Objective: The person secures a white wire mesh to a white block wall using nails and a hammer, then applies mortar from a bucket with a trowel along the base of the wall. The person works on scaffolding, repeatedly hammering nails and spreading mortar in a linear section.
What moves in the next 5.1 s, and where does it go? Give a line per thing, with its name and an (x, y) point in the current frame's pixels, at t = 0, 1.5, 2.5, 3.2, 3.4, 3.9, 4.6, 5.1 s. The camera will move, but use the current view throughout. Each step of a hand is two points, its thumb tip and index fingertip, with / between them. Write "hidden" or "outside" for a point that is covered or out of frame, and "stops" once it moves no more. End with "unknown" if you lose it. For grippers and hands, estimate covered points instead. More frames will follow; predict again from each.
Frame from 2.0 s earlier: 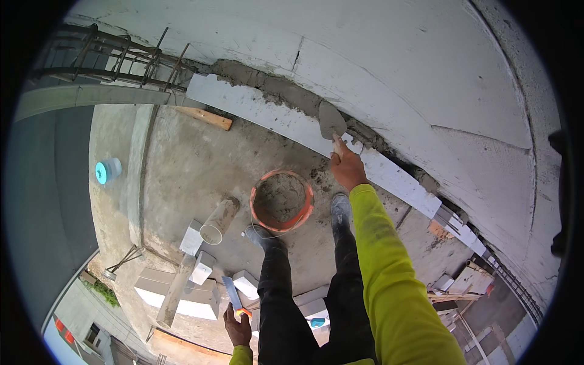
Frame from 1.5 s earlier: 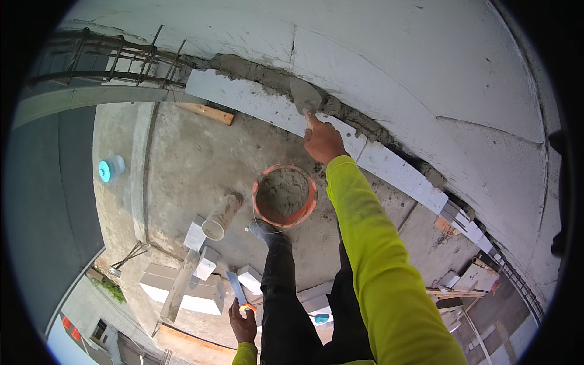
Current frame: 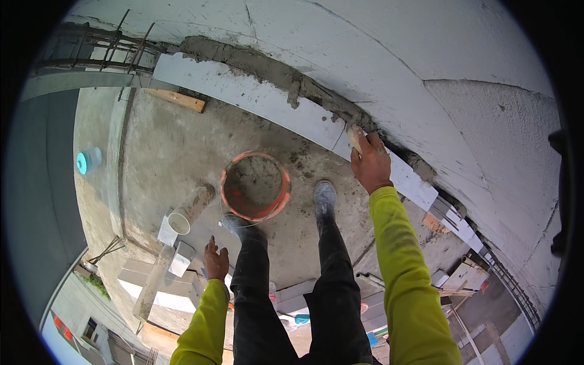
pointed trowel with wooden handle: (354, 130) (293, 116) (332, 113) (358, 132) (349, 134) (368, 137) (356, 143) (373, 136)
left hand: (223, 250)/(212, 236) (216, 305)/(208, 292) (222, 310)/(215, 296) (219, 312)/(210, 299) (222, 310)/(213, 296) (224, 311)/(215, 296) (225, 308)/(216, 295) (225, 287)/(215, 273)
right hand: (354, 153)/(356, 130) (286, 140)/(288, 146) (330, 145)/(333, 125) (354, 159)/(361, 138) (353, 168)/(354, 147) (367, 165)/(367, 145) (364, 173)/(362, 156) (378, 165)/(377, 148)

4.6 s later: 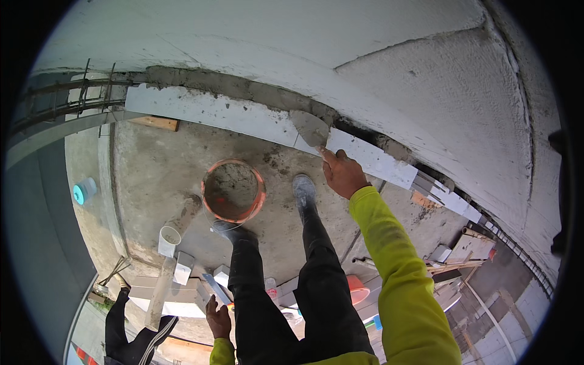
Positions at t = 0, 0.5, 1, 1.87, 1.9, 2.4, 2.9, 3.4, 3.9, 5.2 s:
pointed trowel with wooden handle: (315, 136) (332, 126) (340, 148) (246, 201) (249, 207) (258, 245) (355, 192) (371, 149) (325, 227) (318, 208)
orange mortar bucket: (233, 191) (233, 191) (232, 191) (233, 210) (231, 214) (283, 273) (334, 211) (336, 197) (366, 227) (349, 236)
left hand: (223, 307)/(213, 296) (220, 287)/(210, 276) (216, 216)/(202, 210) (228, 223)/(223, 225) (224, 229)/(219, 231) (240, 267)/(234, 269) (281, 234)/(278, 237) (293, 219)/(291, 224) (319, 240)/(314, 243) (293, 239)/(289, 247)
right hand: (328, 163)/(323, 147) (341, 153)/(338, 137) (343, 173)/(350, 163) (275, 212)/(265, 202) (274, 222)/(264, 212) (278, 275)/(273, 254) (371, 226)/(370, 207) (380, 182)/(379, 165) (339, 246)/(329, 228) (348, 224)/(339, 209)

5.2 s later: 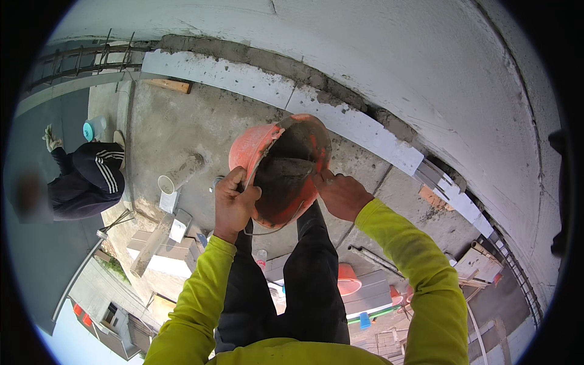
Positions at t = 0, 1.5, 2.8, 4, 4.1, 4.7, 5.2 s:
pointed trowel with wooden handle: (297, 168) (388, 127) (374, 121) (396, 143) (399, 141) (310, 151) (286, 184)
orange mortar bucket: (280, 170) (288, 155) (287, 175) (289, 168) (288, 167) (287, 167) (279, 173)
left hand: (254, 187)/(247, 193) (260, 178)/(254, 183) (257, 201)/(253, 205) (259, 192)/(255, 197) (258, 192)/(253, 196) (261, 189)/(254, 196) (245, 206)/(231, 207)
right hand: (326, 191)/(319, 173) (392, 145)/(396, 133) (381, 140)/(382, 131) (391, 159)/(398, 146) (394, 158)/(401, 146) (320, 182)/(315, 162) (305, 216)/(300, 198)

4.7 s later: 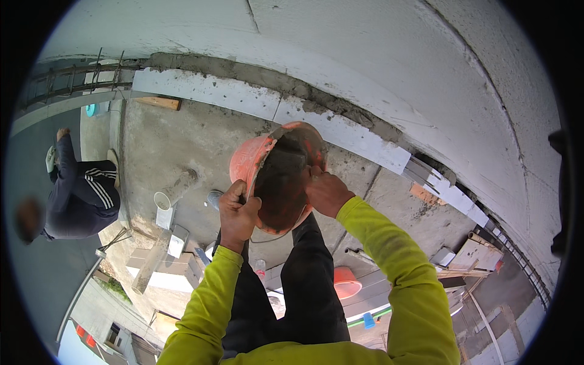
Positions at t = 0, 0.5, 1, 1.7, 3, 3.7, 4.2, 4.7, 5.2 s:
pointed trowel with wooden handle: (299, 159) (278, 192) (314, 182) (378, 146) (345, 147) (342, 140) (306, 109) (299, 109) (333, 126)
orange mortar bucket: (278, 176) (271, 182) (261, 169) (234, 202) (237, 197) (227, 200) (219, 204) (225, 201) (231, 210)
left hand: (255, 199)/(249, 205) (242, 214)/(229, 216) (218, 199)/(218, 200) (200, 230)/(196, 233) (203, 227)/(198, 230) (198, 230)/(194, 232) (189, 233)/(187, 230) (195, 234)/(191, 236) (201, 240)/(198, 242)
right hand: (311, 188)/(304, 169) (298, 221)/(292, 205) (335, 231)/(332, 207) (373, 165)/(379, 162) (328, 154)/(338, 156) (337, 147)/(335, 154) (299, 110)/(293, 116) (302, 131)/(312, 126) (330, 148)/(340, 146)

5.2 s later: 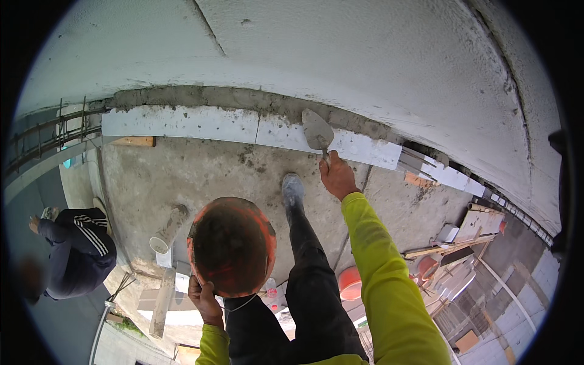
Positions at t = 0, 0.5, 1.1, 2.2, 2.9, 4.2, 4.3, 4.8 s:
pointed trowel with wooden handle: (319, 136) (347, 149) (132, 137) (121, 119) (308, 128) (355, 312) (358, 343) (463, 338)
orange mortar bucket: (232, 246) (216, 250) (191, 267) (195, 271) (193, 270) (370, 325) (379, 353) outside
left hand: (209, 283)/(206, 286) (198, 286)/(195, 289) (185, 304)/(182, 304) (189, 309)/(186, 310) (182, 310)/(175, 301) (312, 361)/outside outside outside
right hand: (320, 161)/(330, 156) (346, 159)/(342, 166) (141, 157)/(147, 145) (124, 139)/(133, 127) (308, 150)/(313, 144) (369, 325)/(367, 311) (380, 346)/(377, 335) (438, 353)/(457, 339)

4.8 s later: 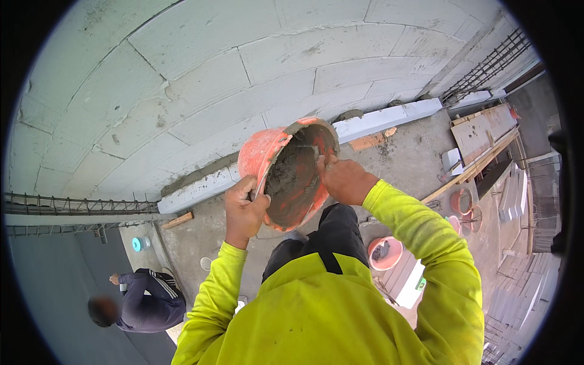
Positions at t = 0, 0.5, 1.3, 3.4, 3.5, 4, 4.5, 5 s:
pointed trowel with wooden handle: (310, 151) (338, 184) (404, 112) (441, 84) (440, 85) (430, 78) (417, 58) (430, 72)
orange mortar bucket: (287, 172) (353, 154) (364, 139) (438, 71) (438, 72) (437, 66) (441, 68) (460, 64)
left hand: (261, 195)/(256, 199) (329, 175)/(324, 175) (358, 159)/(358, 156) (443, 97)/(448, 101) (444, 96)/(449, 100) (442, 89)/(446, 92) (446, 90)/(448, 94) (467, 84)/(467, 85)
right hand: (334, 181)/(322, 158) (359, 208)/(342, 196) (424, 123)/(414, 121) (450, 83)/(439, 74) (450, 86)/(439, 78) (443, 83)/(433, 75) (439, 82)/(426, 73) (448, 82)/(432, 78)

